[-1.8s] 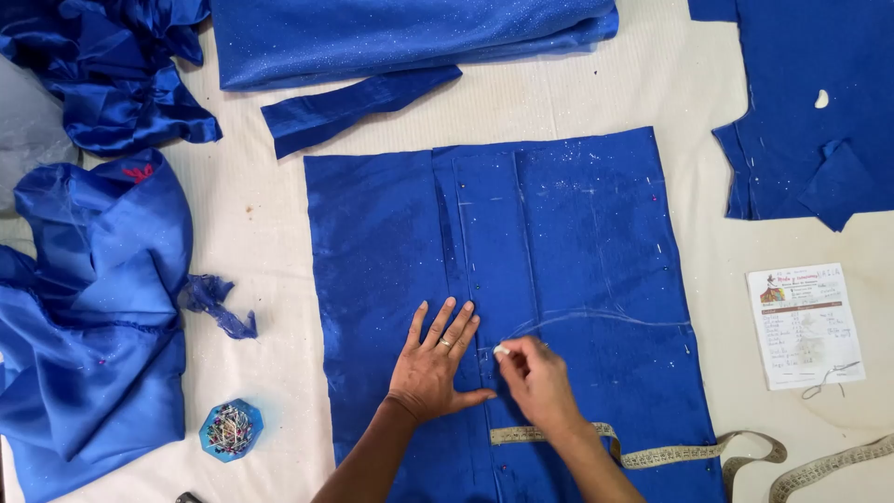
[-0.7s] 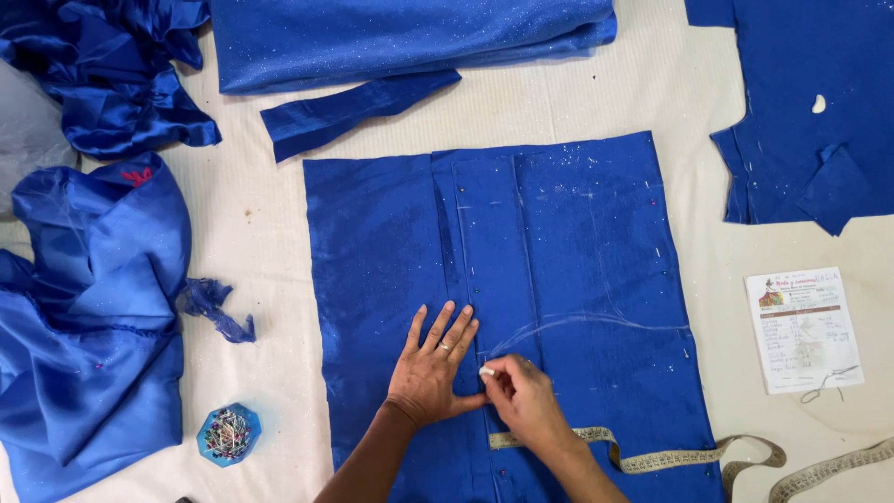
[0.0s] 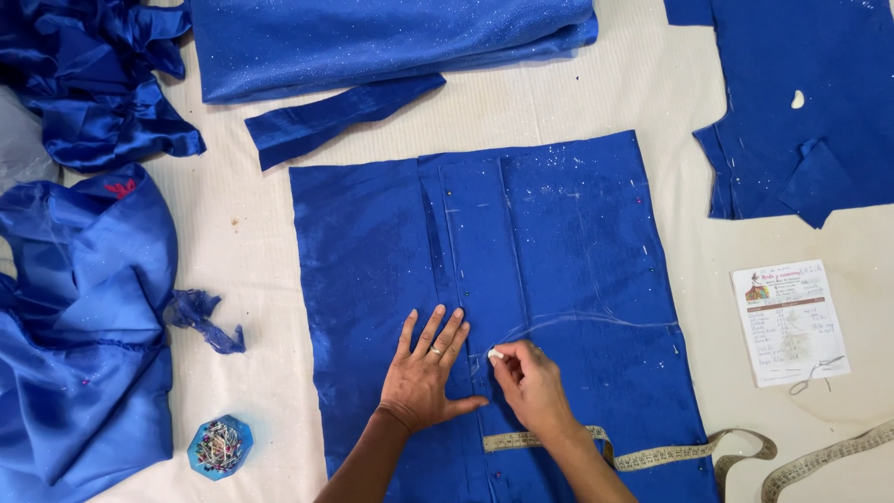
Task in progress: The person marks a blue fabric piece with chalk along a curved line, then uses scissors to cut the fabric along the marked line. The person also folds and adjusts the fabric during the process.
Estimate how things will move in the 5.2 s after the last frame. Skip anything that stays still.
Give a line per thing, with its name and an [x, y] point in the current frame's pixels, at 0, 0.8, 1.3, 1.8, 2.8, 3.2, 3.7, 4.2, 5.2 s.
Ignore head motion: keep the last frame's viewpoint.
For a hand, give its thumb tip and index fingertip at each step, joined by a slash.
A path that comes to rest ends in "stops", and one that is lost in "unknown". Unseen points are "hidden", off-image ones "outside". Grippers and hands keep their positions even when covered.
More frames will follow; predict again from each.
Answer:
white tailor's chalk: [494, 354] [504, 346] [527, 324] [562, 316] [588, 315] [616, 319] [620, 320] [587, 313] [675, 323]
right hand: [494, 362]/[495, 355] [502, 353]/[504, 347] [527, 333]/[532, 327] [561, 321]/[567, 315] [587, 318]/[593, 314] [618, 321]/[623, 320] [621, 323]/[625, 320] [584, 317]/[588, 313] [680, 325]/[685, 324]

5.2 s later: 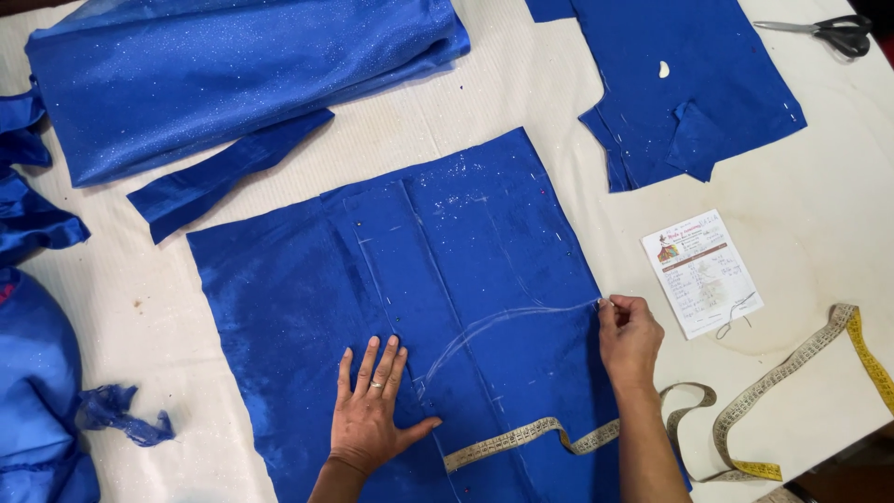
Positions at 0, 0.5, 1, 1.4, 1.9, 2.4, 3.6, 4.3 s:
white tailor's chalk: [602, 300] [552, 311] [563, 310] [521, 310] [486, 321] [454, 347] [425, 397] [426, 399]
right hand: [606, 301]/[611, 299] [551, 314]/[557, 309] [565, 309]/[568, 309] [522, 312]/[525, 309] [484, 324]/[490, 320] [452, 352]/[456, 345] [421, 402]/[428, 405] [422, 403]/[428, 405]

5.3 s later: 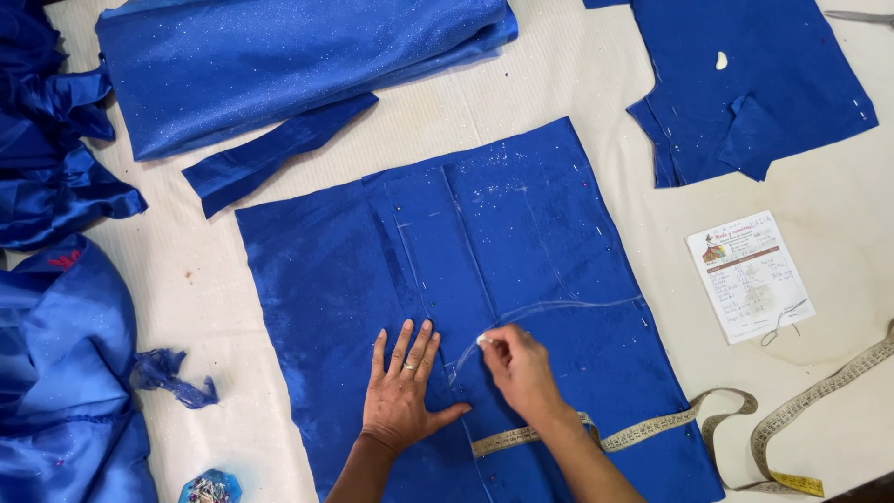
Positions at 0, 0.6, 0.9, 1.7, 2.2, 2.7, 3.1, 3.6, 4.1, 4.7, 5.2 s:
white tailor's chalk: [482, 340] [499, 326] [529, 305] [523, 312] [561, 305] [598, 302] [603, 303] [641, 296] [739, 355] outside hidden
yellow and white measuring tape: [747, 401] [747, 401] [747, 401] [747, 401] [747, 401] [747, 401] [747, 401] [747, 401] [747, 401] [747, 401] [760, 382]
left hand: [471, 407]/[436, 332] [471, 407]/[436, 331] [471, 408]/[437, 332] [470, 407]/[438, 330] [470, 406]/[439, 330] [470, 405]/[439, 329] [471, 406]/[439, 329] [471, 406]/[440, 330] [471, 406]/[440, 331] [481, 444]/[453, 384] outside
right hand: [481, 349]/[484, 342] [499, 333]/[502, 326] [528, 314]/[532, 307] [523, 317]/[529, 313] [563, 311]/[565, 304] [603, 304]/[606, 302] [608, 303]/[610, 302] [647, 296]/[648, 297] [747, 354]/[747, 340] [590, 501]/[589, 495] [725, 355]/[717, 337]

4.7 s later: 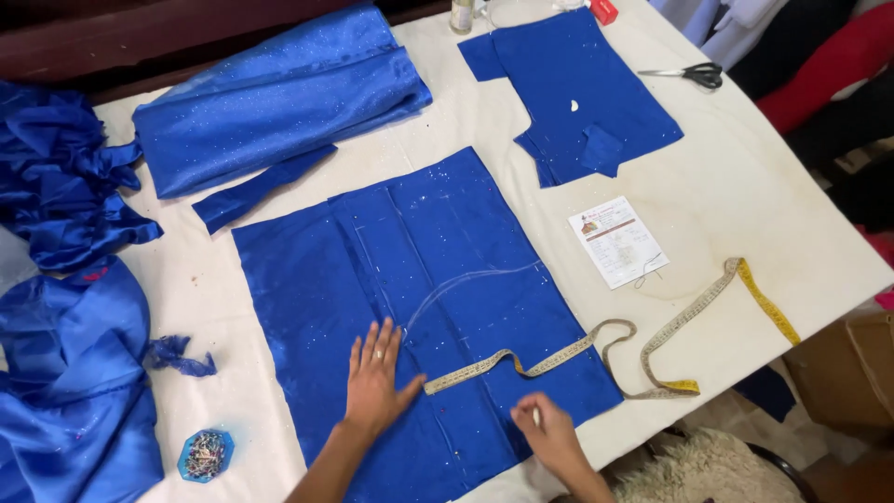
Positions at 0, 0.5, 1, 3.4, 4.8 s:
yellow and white measuring tape: [647, 352] [655, 329] [681, 279] [675, 222] [675, 222]
left hand: [425, 374]/[399, 328] [449, 471]/[440, 456] [516, 480]/[470, 460] [533, 332]/[529, 310] [585, 394]/[537, 322]
right hand: [515, 409]/[518, 412] [606, 297]/[600, 285] [710, 191]/[711, 178] [663, 132]/[651, 117] unknown

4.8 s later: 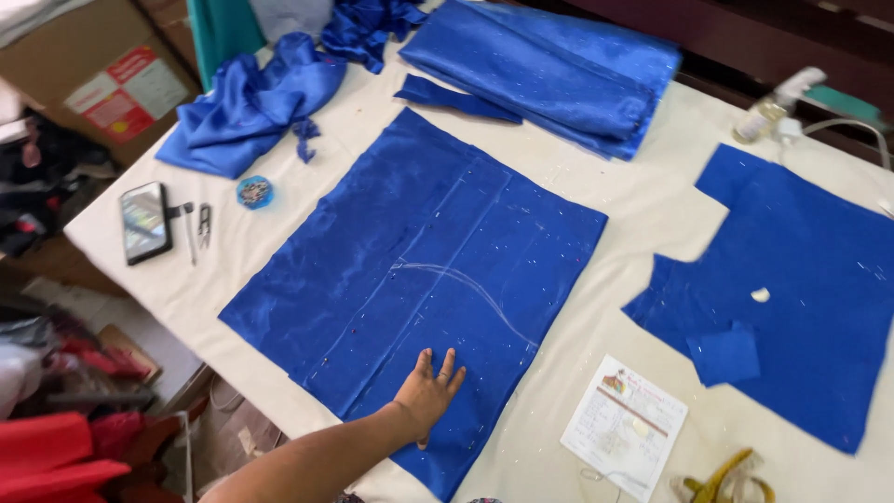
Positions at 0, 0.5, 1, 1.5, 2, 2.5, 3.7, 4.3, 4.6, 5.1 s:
left hand: [422, 451]/[468, 372] [411, 450]/[456, 372] [370, 450]/[409, 372] [296, 376]/[292, 326] stops

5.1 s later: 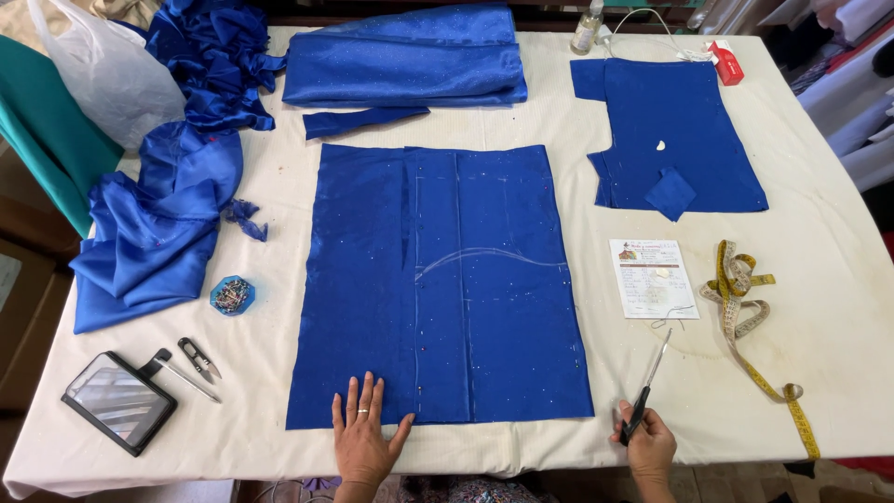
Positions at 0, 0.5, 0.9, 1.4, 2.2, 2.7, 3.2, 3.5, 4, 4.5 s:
white tailor's chalk: [659, 272] [659, 272] [659, 272] [659, 272] [662, 270] [655, 283] [542, 308] [454, 300] [414, 277] [413, 276]
left hand: [412, 416]/[380, 377] [412, 416]/[379, 378] [412, 416]/[379, 378] [410, 414]/[379, 375] [414, 411]/[381, 378] [408, 409]/[382, 376] [389, 403]/[379, 383] [400, 369]/[396, 335] [436, 356]/[426, 306] [440, 357]/[425, 305]
right hand: [622, 403]/[623, 420] [623, 402]/[624, 420] [621, 402]/[623, 421] [634, 413]/[649, 420] [657, 274]/[663, 272] [653, 288]/[657, 286] [542, 312]/[547, 307] [458, 308]/[460, 300] [417, 280]/[417, 282] [415, 279]/[416, 281]

